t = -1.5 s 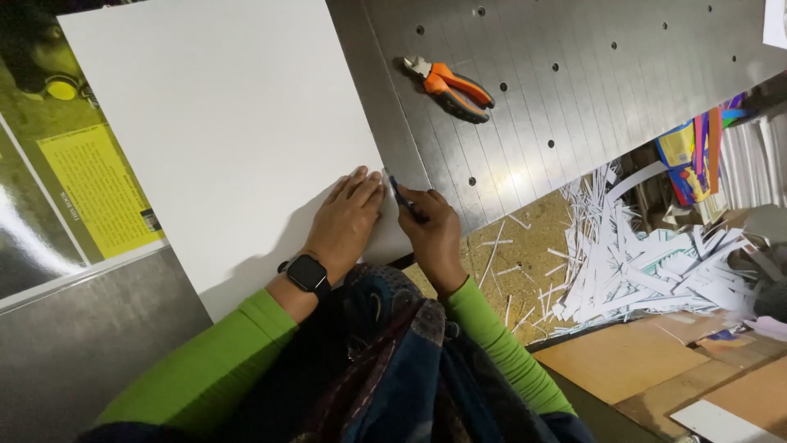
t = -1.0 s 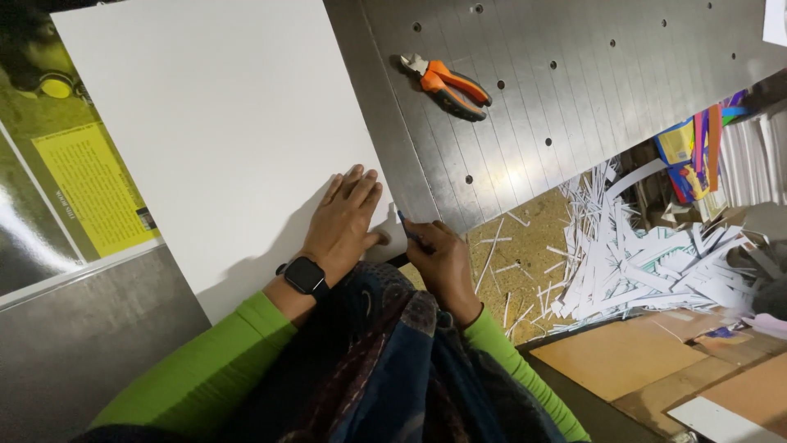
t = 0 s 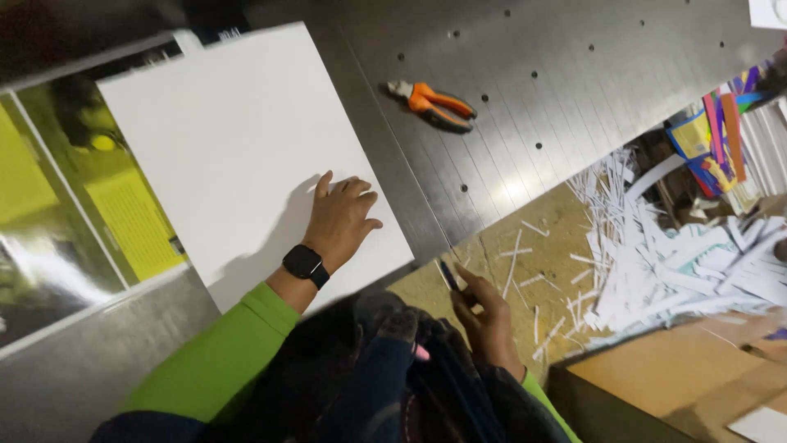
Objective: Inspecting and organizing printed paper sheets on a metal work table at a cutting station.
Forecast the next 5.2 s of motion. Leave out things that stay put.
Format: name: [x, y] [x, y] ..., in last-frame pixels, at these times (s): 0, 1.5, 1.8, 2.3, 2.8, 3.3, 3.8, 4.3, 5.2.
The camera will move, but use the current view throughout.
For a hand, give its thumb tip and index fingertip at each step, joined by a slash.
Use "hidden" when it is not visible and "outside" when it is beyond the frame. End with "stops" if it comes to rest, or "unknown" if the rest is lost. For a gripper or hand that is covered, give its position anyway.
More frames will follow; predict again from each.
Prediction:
blue craft knife: [449, 277] [478, 221] [504, 277] [592, 286] [614, 293] [550, 378] outside [501, 426] outside
yellow and black printed sheet with white back: [252, 172] [322, 199] [338, 200] [370, 261] [438, 391] outside outside hidden outside
left hand: [378, 224]/[374, 203] outside outside outside unknown
right hand: [454, 298]/[457, 265] [446, 225]/[451, 220] [499, 285]/[498, 285] [574, 287]/[590, 270] [545, 282]/[567, 271] [449, 355]/[439, 359] [325, 427]/outside [399, 386]/[396, 400] [326, 420]/outside

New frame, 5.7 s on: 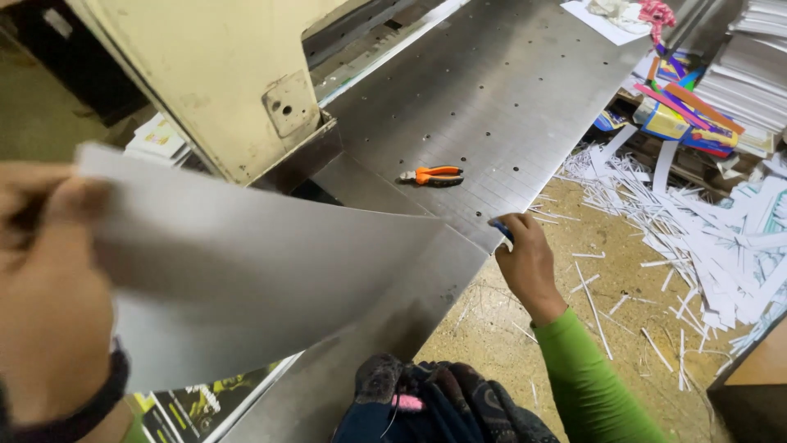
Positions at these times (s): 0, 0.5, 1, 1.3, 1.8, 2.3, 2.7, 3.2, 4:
blue craft knife: [502, 229] [411, 229] [419, 225] [449, 228] [446, 286] [462, 278] [493, 257] [483, 208] [375, 321]
yellow and black printed sheet with white back: [252, 277] [211, 273] [236, 300] [240, 271] [329, 268] [354, 253] [403, 212] [421, 173] [317, 188]
yellow and black printed sheet with white back: [203, 404] [203, 404] [203, 404] [203, 404] [203, 404] [203, 404] [203, 404] [203, 404] [181, 294]
stack of yellow and black printed sheets: [209, 409] [209, 409] [209, 409] [209, 409] [209, 409] [209, 409] [209, 409] [209, 409] [179, 302]
right hand: [506, 246]/[492, 219] [376, 241]/[383, 210] [387, 236]/[394, 237] [426, 227]/[420, 228] [437, 265]/[429, 280] [439, 288]/[439, 279] [463, 263]/[469, 254] [458, 214]/[468, 212] [355, 323]/[345, 316]

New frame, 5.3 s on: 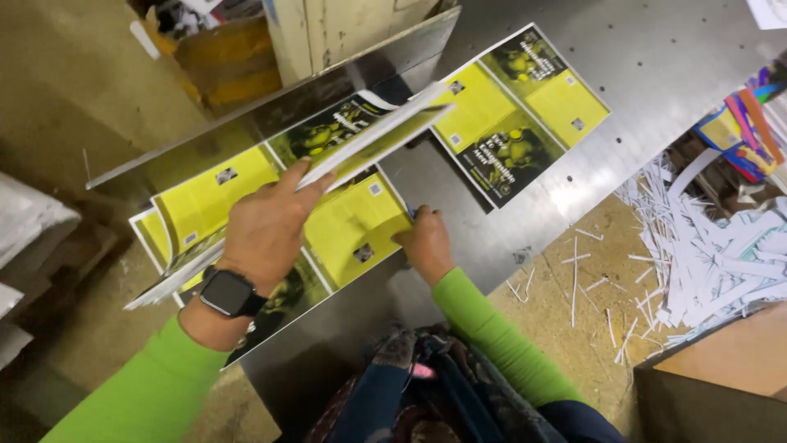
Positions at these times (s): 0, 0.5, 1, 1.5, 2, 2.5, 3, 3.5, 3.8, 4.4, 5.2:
blue craft knife: [413, 215] [430, 227] [701, 192] [679, 79] [631, 83] [486, 183] [471, 200] [478, 240] [480, 247] [565, 226] [470, 234]
yellow and black printed sheet with white back: [307, 252] [305, 236] [521, 169] [524, 99] [509, 111] [515, 107] stops
yellow and black printed sheet with white back: [271, 172] [256, 165] [284, 181] [297, 219] [313, 215] [322, 225] [315, 230] [320, 252] [312, 270] [317, 233] [320, 191]
stack of yellow and black printed sheets: [283, 187] [295, 160] [293, 195] [301, 225] [309, 218] stops
left hand: [291, 209]/[331, 175] [276, 191]/[329, 153] [308, 242]/[345, 216] [353, 291]/[354, 279] [357, 298]/[368, 273] [351, 291]/[374, 269] [346, 286]/[359, 279] [340, 324]/[346, 309] [293, 274]/[293, 246] [258, 230]/[289, 242] [312, 282]/[333, 260]
right hand: [394, 243]/[416, 220] [410, 240]/[411, 227] [659, 193]/[656, 183] [646, 89]/[645, 86] [609, 97]/[633, 81] [472, 174]/[455, 195] [450, 199]/[449, 213] [448, 249]/[452, 248] [450, 259]/[452, 258] [511, 223]/[515, 220] [464, 230]/[459, 225]

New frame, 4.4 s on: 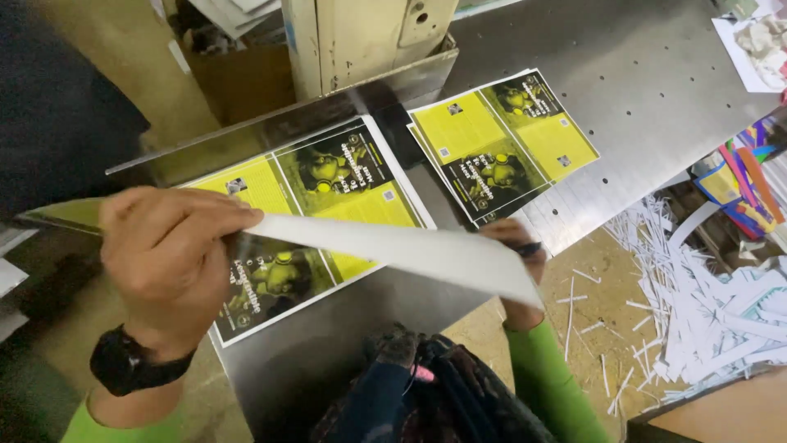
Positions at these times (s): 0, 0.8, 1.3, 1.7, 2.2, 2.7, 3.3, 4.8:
blue craft knife: [526, 249] [449, 256] [455, 258] [435, 274] [376, 315] [355, 341] [337, 365] [374, 341]
yellow and black printed sheet with white back: [295, 231] [312, 203] [320, 203] [292, 218] [312, 221] [319, 245] stops
left hand: [232, 211]/[259, 225] [294, 288]/[316, 269] [385, 316]/[407, 298] [354, 328]/[367, 315] [315, 349]/[311, 325] [312, 358]/[235, 350] [313, 351]/[225, 359] [317, 360]/[225, 360]
right hand: [478, 242]/[482, 239] [444, 252]/[439, 246] [433, 253]/[448, 250] [423, 284]/[424, 266] [382, 309]/[367, 308] [358, 348]/[347, 342] [339, 367]/[326, 366] [378, 342]/[368, 336]

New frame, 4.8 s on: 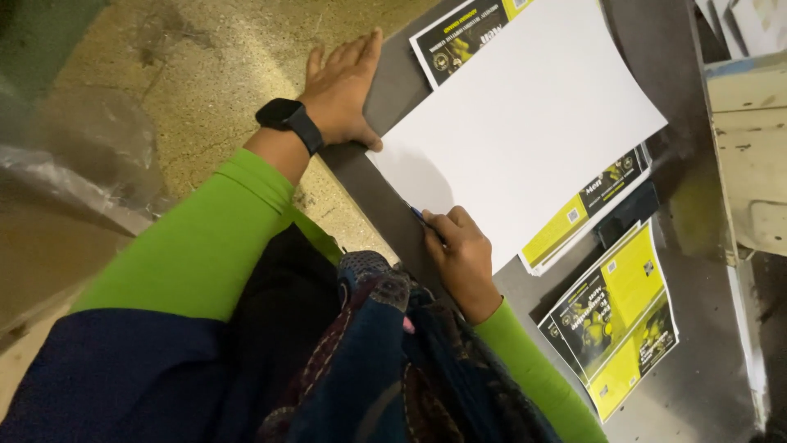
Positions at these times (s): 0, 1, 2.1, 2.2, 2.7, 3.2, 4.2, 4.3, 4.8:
blue craft knife: [425, 221] [463, 260] [477, 273] [479, 274] [488, 285] [496, 297] [491, 247] [497, 252] [486, 250]
yellow and black printed sheet with white back: [516, 129] [514, 138] [512, 141] [512, 141] [512, 144] [509, 146] [527, 140] stops
left hand: [384, 153]/[377, 28] [383, 149]/[386, 28] [423, 245]/[452, 241] [422, 247]/[452, 245] [417, 249]/[446, 250] [409, 248]/[439, 250] [276, 205]/[287, 204] [172, 191]/[196, 180] [333, 180]/[382, 161]
right hand: [426, 228]/[429, 214] [467, 269]/[466, 259] [478, 279]/[479, 279] [483, 282]/[483, 282] [490, 291]/[489, 290] [500, 306]/[498, 302] [488, 257]/[494, 248] [493, 260]/[497, 253] [481, 253]/[485, 243]

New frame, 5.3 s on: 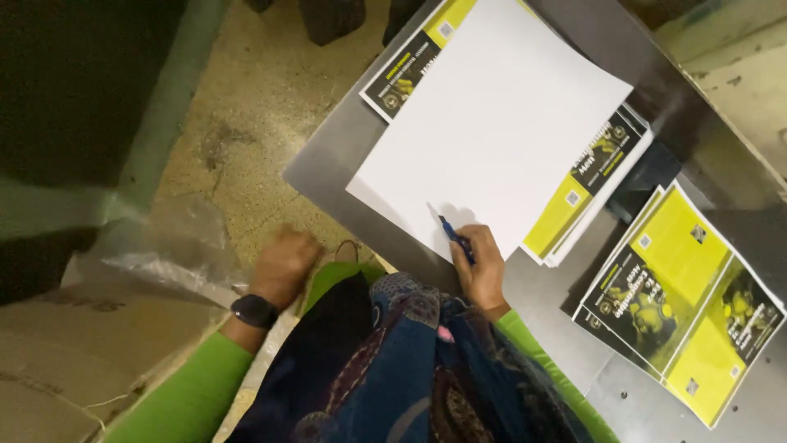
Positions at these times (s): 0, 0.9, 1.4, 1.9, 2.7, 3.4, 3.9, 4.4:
blue craft knife: [455, 236] [460, 242] [498, 283] [550, 258] [608, 237] [470, 247] [474, 246] [426, 224]
yellow and black printed sheet with white back: [488, 133] [482, 143] [460, 158] [374, 236] [402, 189] [338, 244] [356, 230] [338, 230]
left hand: [313, 250]/[317, 250] [368, 171]/[360, 150] [309, 218]/[319, 187] [198, 260]/[192, 239] [248, 263]/[254, 268] [359, 273]/[358, 246] [407, 250]/[393, 204] [414, 251]/[403, 209]
right hand: [454, 241]/[456, 234] [458, 249]/[457, 242] [492, 286]/[491, 278] [530, 258]/[539, 241] [571, 239]/[584, 238] [449, 259]/[455, 249] [469, 253]/[466, 230] [421, 231]/[417, 214]

